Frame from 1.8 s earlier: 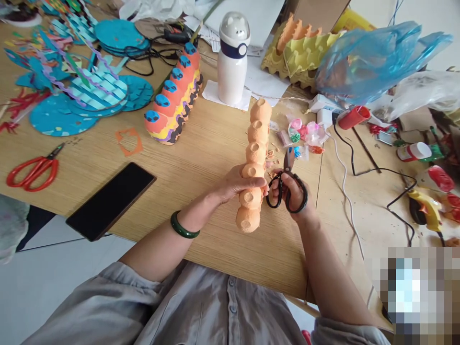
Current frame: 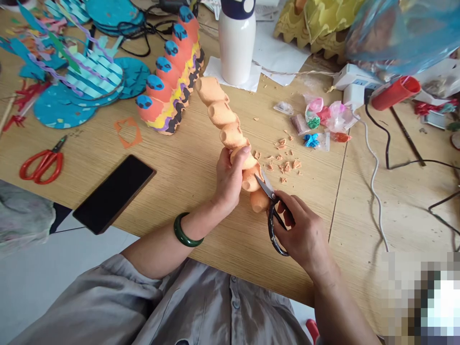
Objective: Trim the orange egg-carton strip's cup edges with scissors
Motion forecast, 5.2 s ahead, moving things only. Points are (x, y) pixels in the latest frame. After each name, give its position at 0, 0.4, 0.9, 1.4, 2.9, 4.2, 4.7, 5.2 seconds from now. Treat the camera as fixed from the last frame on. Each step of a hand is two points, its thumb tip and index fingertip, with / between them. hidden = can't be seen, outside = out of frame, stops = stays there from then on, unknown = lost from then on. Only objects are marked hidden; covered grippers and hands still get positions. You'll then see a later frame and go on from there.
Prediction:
orange egg-carton strip: (236, 143) (233, 143) (232, 141) (237, 142) (239, 141) (249, 149) (250, 143) (252, 141)
black-handled scissors: (274, 203) (271, 205) (274, 206) (276, 206) (277, 206) (279, 207) (293, 212) (286, 213)
left hand: (246, 144)/(246, 146) (245, 145)/(243, 147) (245, 146)/(242, 148) (258, 153)/(248, 148) (259, 157)/(249, 149) (261, 159)/(262, 157) (262, 154)/(259, 154) (264, 155)/(262, 152)
right hand: (275, 211)/(271, 194) (273, 211)/(268, 196) (266, 210)/(269, 197) (259, 213)/(274, 201) (263, 206)/(274, 207) (264, 207)/(273, 209) (272, 214)/(279, 208) (268, 213)/(274, 216)

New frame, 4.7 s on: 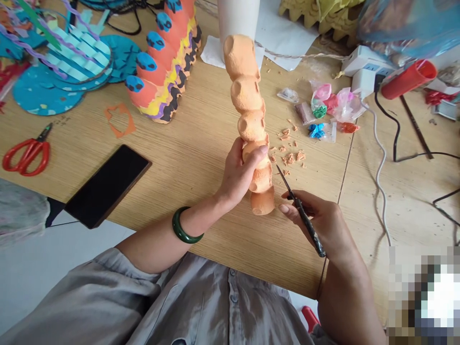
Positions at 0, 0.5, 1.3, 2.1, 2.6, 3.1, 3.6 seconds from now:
orange egg-carton strip: (253, 131) (256, 129) (265, 130) (265, 136) (266, 157) (263, 147) (260, 138)
black-handled scissors: (298, 206) (290, 206) (289, 205) (286, 205) (295, 210) (298, 210) (295, 199)
left hand: (266, 143)/(263, 143) (270, 144)/(266, 142) (272, 147)/(271, 146) (271, 149)/(269, 151) (275, 146)/(276, 161) unknown
right hand: (276, 208)/(282, 201) (272, 206)/(276, 209) (271, 208)/(285, 218) (269, 208)/(282, 219) (290, 211)/(278, 222) (295, 212)/(282, 220) (289, 203)/(277, 205)

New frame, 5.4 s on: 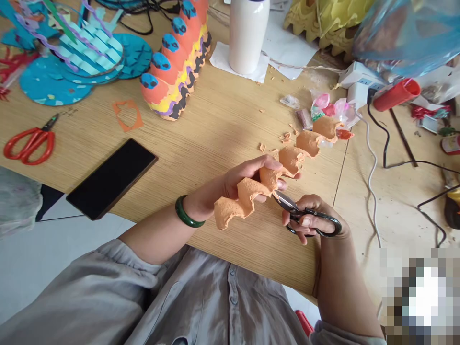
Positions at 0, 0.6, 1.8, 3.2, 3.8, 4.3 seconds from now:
orange egg-carton strip: (280, 171) (262, 129) (259, 142) (261, 129) (260, 131) (258, 137)
black-handled scissors: (299, 213) (298, 190) (288, 201) (289, 209) (287, 208) (301, 199)
left hand: (283, 163)/(294, 171) (270, 142)/(270, 141) (267, 146)/(270, 145) (277, 152)/(274, 144) (276, 154)/(273, 142) (264, 143)/(270, 144)
right hand: (300, 221)/(284, 225) (297, 179)/(280, 193) (285, 194)/(281, 214) (285, 202)/(275, 217) (278, 199)/(272, 215) (288, 200)/(282, 195)

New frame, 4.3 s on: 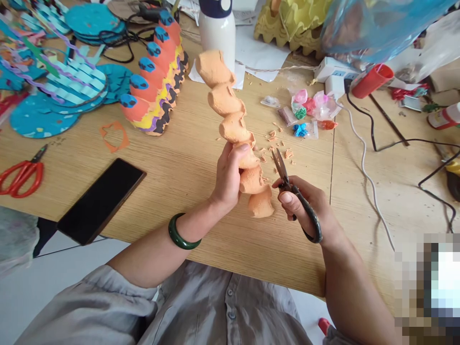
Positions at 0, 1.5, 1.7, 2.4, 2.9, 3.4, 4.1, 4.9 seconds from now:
orange egg-carton strip: (239, 137) (244, 153) (244, 155) (243, 149) (231, 127) (225, 125) (227, 130) (222, 130)
black-handled scissors: (290, 192) (279, 195) (278, 195) (289, 186) (285, 191) (273, 198) (273, 197) (283, 192)
left hand: (245, 142)/(252, 143) (244, 147)/(257, 151) (245, 149)/(257, 150) (246, 146)/(255, 150) (245, 142)/(246, 137) (242, 144)/(241, 134) (247, 145)/(245, 144) (239, 139)/(238, 137)
right hand: (275, 195)/(273, 192) (267, 200)/(276, 206) (260, 202)/(274, 209) (289, 177)/(275, 188) (267, 197)/(271, 191) (253, 203)/(267, 195) (257, 196)/(273, 198) (262, 191)/(276, 190)

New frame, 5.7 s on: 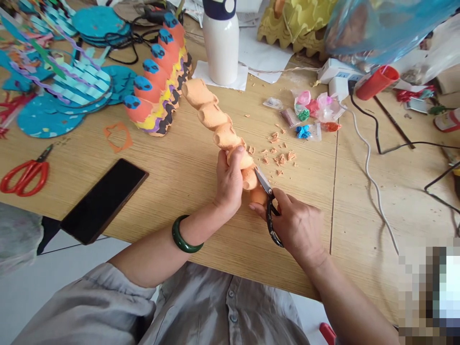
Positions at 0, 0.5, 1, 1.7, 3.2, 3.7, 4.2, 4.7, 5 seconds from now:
orange egg-carton strip: (230, 144) (231, 146) (234, 145) (238, 150) (233, 148) (230, 142) (227, 138) (230, 135) (230, 128)
black-handled scissors: (271, 200) (291, 190) (281, 190) (275, 194) (273, 194) (288, 185) (288, 194) (285, 202) (285, 207)
left hand: (237, 144)/(240, 147) (232, 139)/(239, 143) (235, 137)/(244, 142) (240, 142)/(248, 147) (237, 143)/(240, 147) (234, 136)/(240, 142) (228, 132)/(235, 137) (236, 132)/(240, 138) (240, 130)/(239, 139)
right hand: (254, 200)/(274, 204) (276, 188)/(284, 180) (286, 191)/(276, 181) (278, 191)/(272, 187) (280, 193)/(270, 184) (278, 187)/(279, 178) (274, 197)/(272, 198) (267, 207)/(273, 216) (268, 211)/(275, 219)

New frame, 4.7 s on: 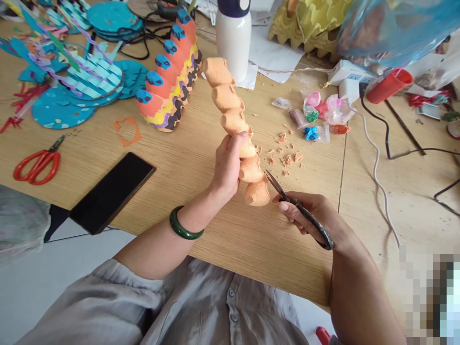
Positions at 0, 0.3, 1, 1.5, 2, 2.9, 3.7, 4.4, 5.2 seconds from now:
orange egg-carton strip: (239, 133) (240, 126) (246, 133) (253, 124) (258, 132) (263, 119) (282, 142) (284, 153) (287, 161)
black-handled scissors: (292, 203) (291, 208) (289, 213) (290, 207) (288, 205) (293, 206) (294, 214) (292, 219) (291, 221)
left hand: (245, 131)/(249, 137) (250, 129)/(248, 138) (255, 136)/(252, 142) (267, 154)/(258, 127) (265, 146)/(260, 144) (265, 153)/(265, 138) (272, 173)/(282, 153) (274, 182)/(286, 162) (271, 188)/(290, 166)
right hand: (274, 207)/(279, 216) (274, 212)/(280, 220) (270, 212)/(276, 222) (268, 203)/(276, 212) (274, 206)/(275, 204) (274, 215)/(277, 206) (275, 221)/(279, 218) (275, 226)/(284, 227) (274, 227)/(293, 232)

